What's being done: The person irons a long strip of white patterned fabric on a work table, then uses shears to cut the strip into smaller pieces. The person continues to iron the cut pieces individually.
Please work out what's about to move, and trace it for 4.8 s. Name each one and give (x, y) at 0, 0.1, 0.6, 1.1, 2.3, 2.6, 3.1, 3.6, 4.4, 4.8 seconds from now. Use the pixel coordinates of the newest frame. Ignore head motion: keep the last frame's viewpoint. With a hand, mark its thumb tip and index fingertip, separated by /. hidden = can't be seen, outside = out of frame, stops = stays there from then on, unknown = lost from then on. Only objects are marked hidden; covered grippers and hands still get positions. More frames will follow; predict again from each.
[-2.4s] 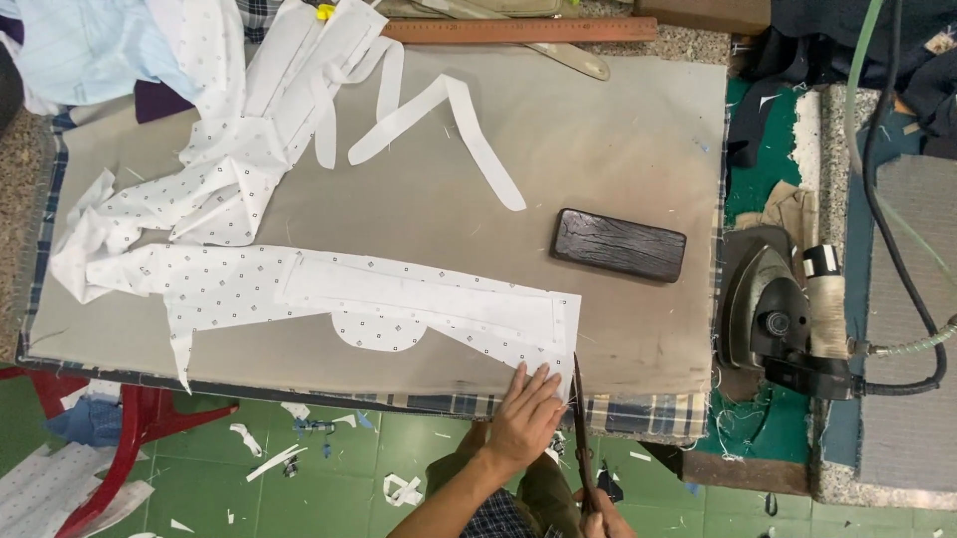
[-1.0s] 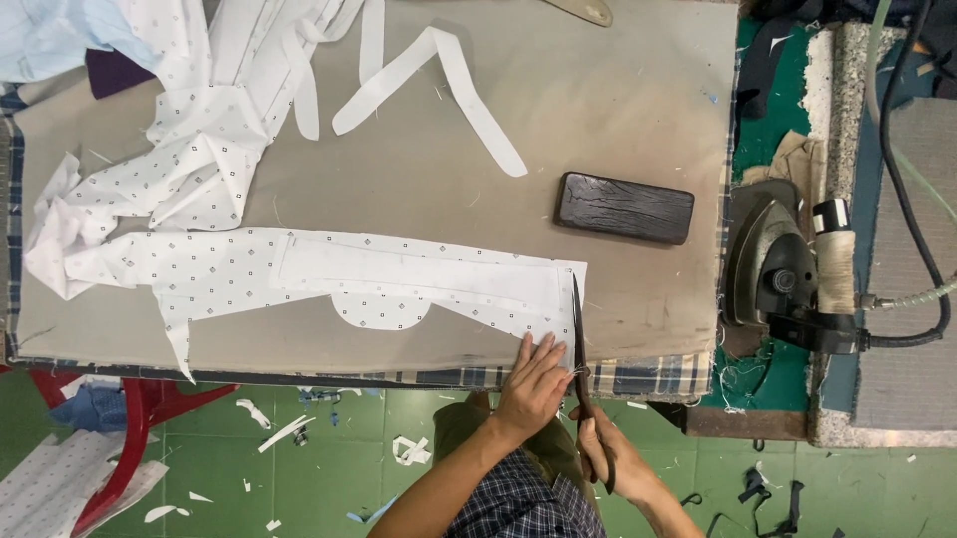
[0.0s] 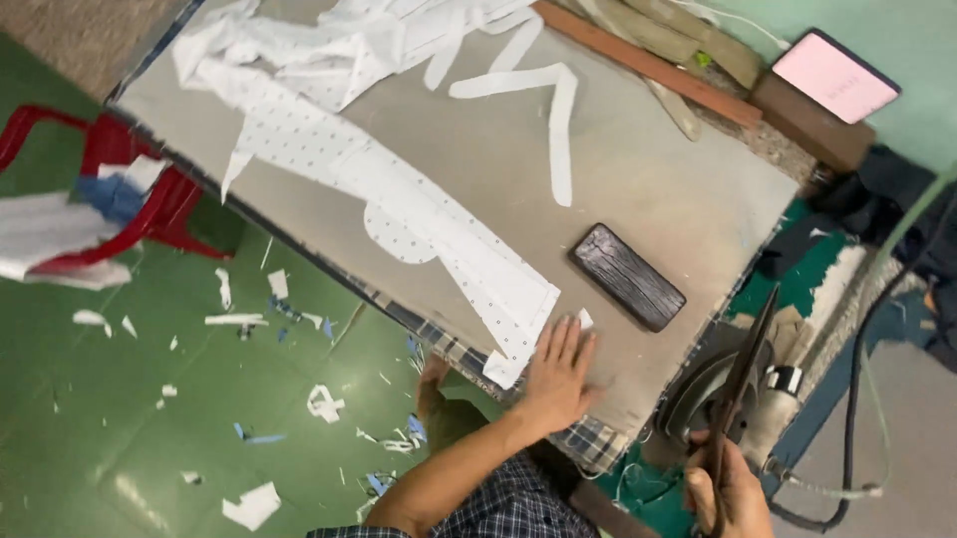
large dark tailor's shears: (730, 411) (720, 391) (623, 409) (574, 394) (549, 348) (549, 345) (517, 312) (519, 309) (488, 281) (477, 272)
left hand: (615, 396)/(607, 337) (624, 441)/(626, 388) (540, 377)/(511, 351) (535, 379)/(512, 353) (537, 380)/(517, 350) (537, 376)/(516, 350) (529, 366)/(513, 354) (531, 368)/(516, 355) (501, 353)/(487, 340) (421, 275)/(396, 244)
right hand: (687, 460)/(689, 437) (695, 455)/(695, 426) (661, 445)/(651, 457) (594, 429)/(584, 431) (569, 383)/(566, 391) (572, 379)/(572, 390) (538, 344)/(542, 361) (541, 338)/(543, 350) (504, 306)/(517, 323) (497, 288)/(503, 314)

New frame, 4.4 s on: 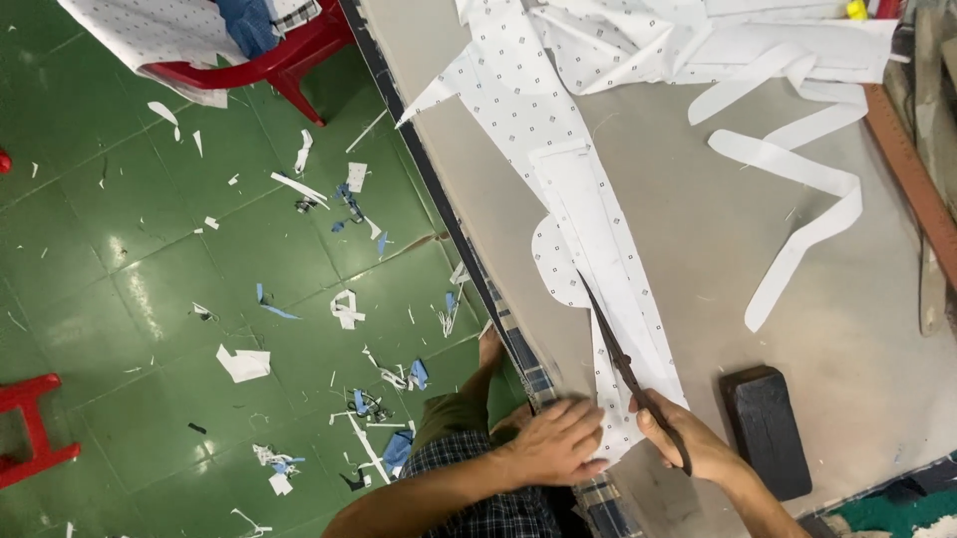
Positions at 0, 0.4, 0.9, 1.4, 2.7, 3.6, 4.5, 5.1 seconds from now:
large dark tailor's shears: (624, 366) (620, 354) (606, 327) (606, 312) (579, 250) (561, 239) (594, 269) (454, 246)
left hand: (610, 462)/(592, 426) (568, 334)/(552, 277) (561, 328)/(551, 279) (560, 326)/(551, 278) (555, 322)/(548, 281) (552, 324)/(545, 286) (509, 243)/(535, 224) (443, 95)/(481, 85)
right hand: (639, 416)/(627, 421) (643, 397)/(620, 406) (621, 370)/(610, 383) (627, 346)/(605, 360) (596, 270)/(600, 313) (572, 264)/(579, 301) (555, 295)/(554, 297) (403, 225)/(408, 242)

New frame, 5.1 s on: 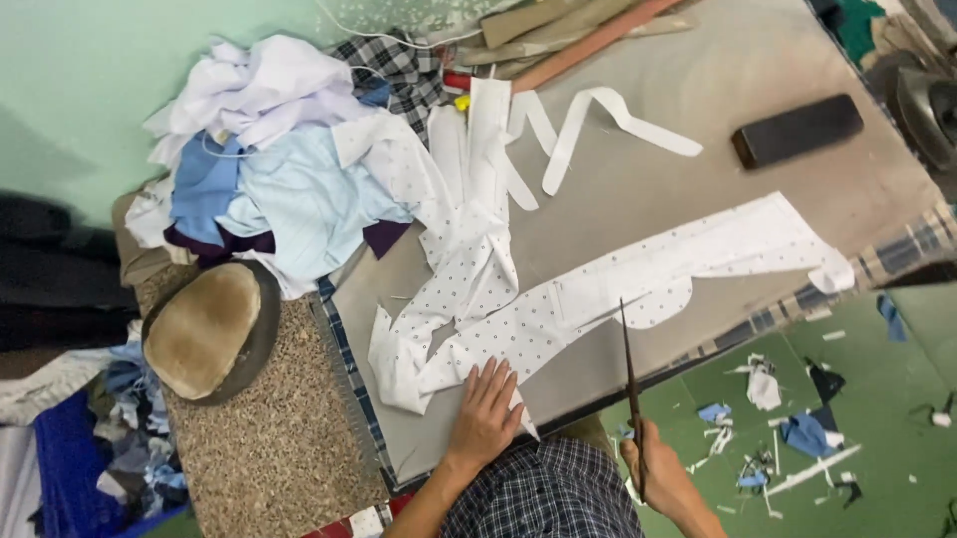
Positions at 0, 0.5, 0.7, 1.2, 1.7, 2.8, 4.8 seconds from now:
large dark tailor's shears: (632, 393) (564, 485) (562, 455) (562, 409) (564, 402) (559, 369) (867, 211)
left hand: (524, 403)/(516, 372) (530, 413)/(522, 370) (529, 411)/(519, 370) (526, 408)/(518, 370) (527, 406)/(520, 369) (525, 407)/(519, 375) (748, 279)/(696, 268)
right hand: (623, 440)/(627, 433) (575, 532)/(548, 528) (571, 495)/(543, 499) (561, 446)/(551, 451) (561, 444)/(556, 451) (559, 398)/(559, 420) (918, 238)/(888, 248)

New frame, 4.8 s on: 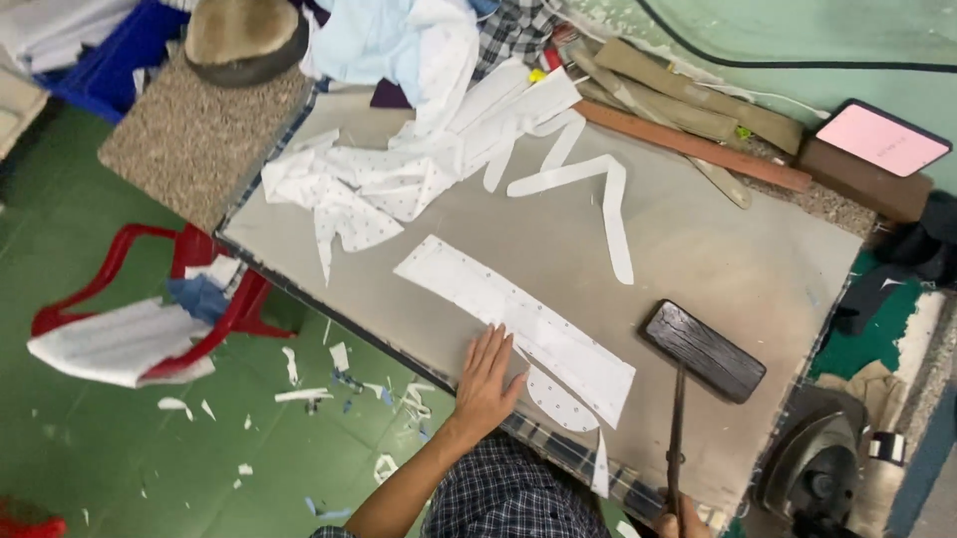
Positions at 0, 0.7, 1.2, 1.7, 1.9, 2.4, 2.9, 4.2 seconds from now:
large dark tailor's shears: (674, 456) (715, 417) (693, 411) (691, 413) (685, 408) (676, 402) (661, 391) (602, 360)
left hand: (525, 373)/(512, 332) (586, 403)/(554, 364) stops
right hand: (669, 503)/(657, 495) (747, 450)/(733, 436) (720, 450)/(709, 436) (717, 454)/(712, 441) (708, 449)/(715, 448) (699, 444)/(717, 447) (681, 436)/(692, 407) (608, 403)/(634, 384)

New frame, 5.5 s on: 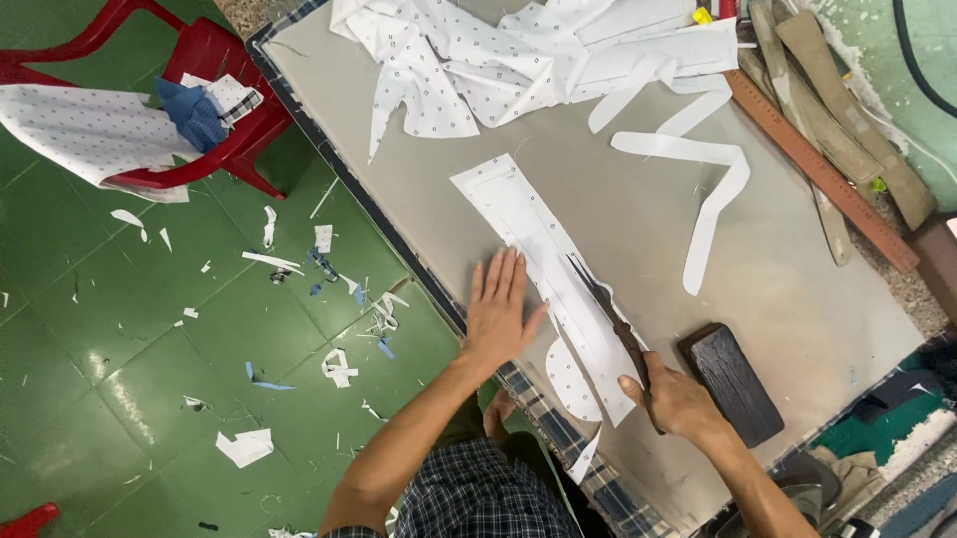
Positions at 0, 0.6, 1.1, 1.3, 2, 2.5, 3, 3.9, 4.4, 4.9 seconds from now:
large dark tailor's shears: (622, 330) (610, 302) (586, 274) (588, 274) (568, 254) (564, 248) (556, 235) (655, 286) stops
white patterned fabric strip with interfacing: (550, 278) (550, 278) (550, 278) (550, 278) (550, 278) (550, 278) (550, 278) (550, 257) (596, 338) (486, 260)
left hand: (550, 304)/(524, 259) (543, 287)/(518, 238) (540, 284)/(517, 236) (538, 284)/(515, 236) (539, 286)/(517, 239) (540, 286)/(518, 240) (540, 287)/(517, 239) (495, 147)/(478, 143) (578, 291)/(559, 263) (435, 253)/(442, 252)
right hand: (618, 377)/(643, 370) (607, 351)/(635, 346) (582, 321)/(611, 324) (582, 323)/(613, 314) (560, 299)/(590, 301) (557, 289)/(586, 295) (546, 279)/(572, 281) (642, 334)/(667, 307) (667, 378)/(689, 365) (502, 308)/(564, 245)

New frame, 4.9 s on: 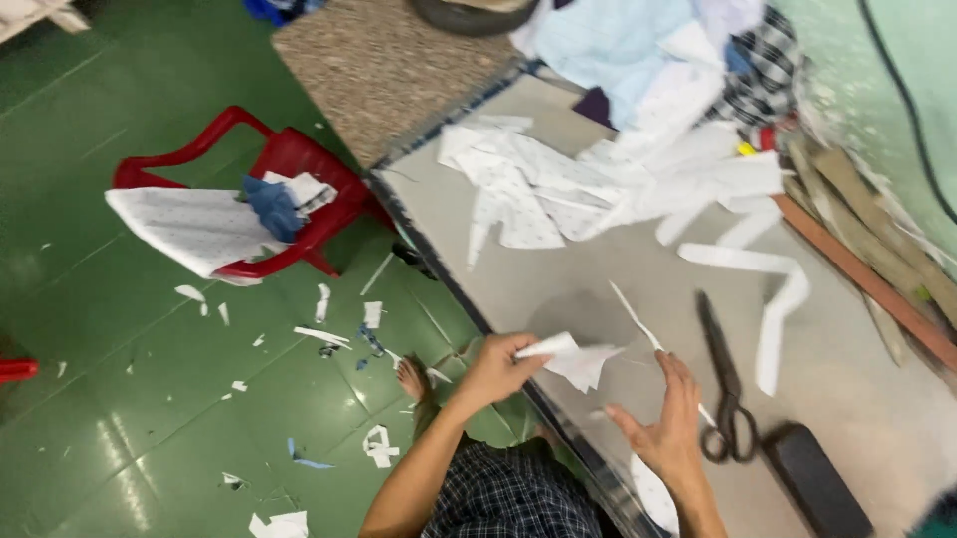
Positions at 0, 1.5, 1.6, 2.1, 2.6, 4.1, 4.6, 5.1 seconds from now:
large dark tailor's shears: (725, 386) (725, 386) (725, 386) (725, 386) (725, 386) (810, 429) stops
crumpled white patterned fabric remnant: (526, 187) (526, 187) (526, 187) (526, 187) (526, 187) (526, 187) (526, 187) (526, 163)
thin white fabric trimming: (640, 321) (640, 321) (640, 321) (640, 321) (678, 363) hidden hidden hidden
left hand: (545, 358)/(550, 357) (168, 243)/(158, 230) (184, 213)/(184, 195) (471, 309)/(491, 288) (636, 394)/(670, 362) (335, 363)/(324, 350) (594, 267)/(595, 240) (537, 107)/(545, 89)
right hand: (608, 410)/(662, 354) (354, 227)/(373, 231) (357, 256)/(374, 260) (463, 475)/(474, 477) (557, 521)/(569, 519) (814, 433)/(805, 422) (677, 439)/(707, 416) (635, 482)/(655, 467)

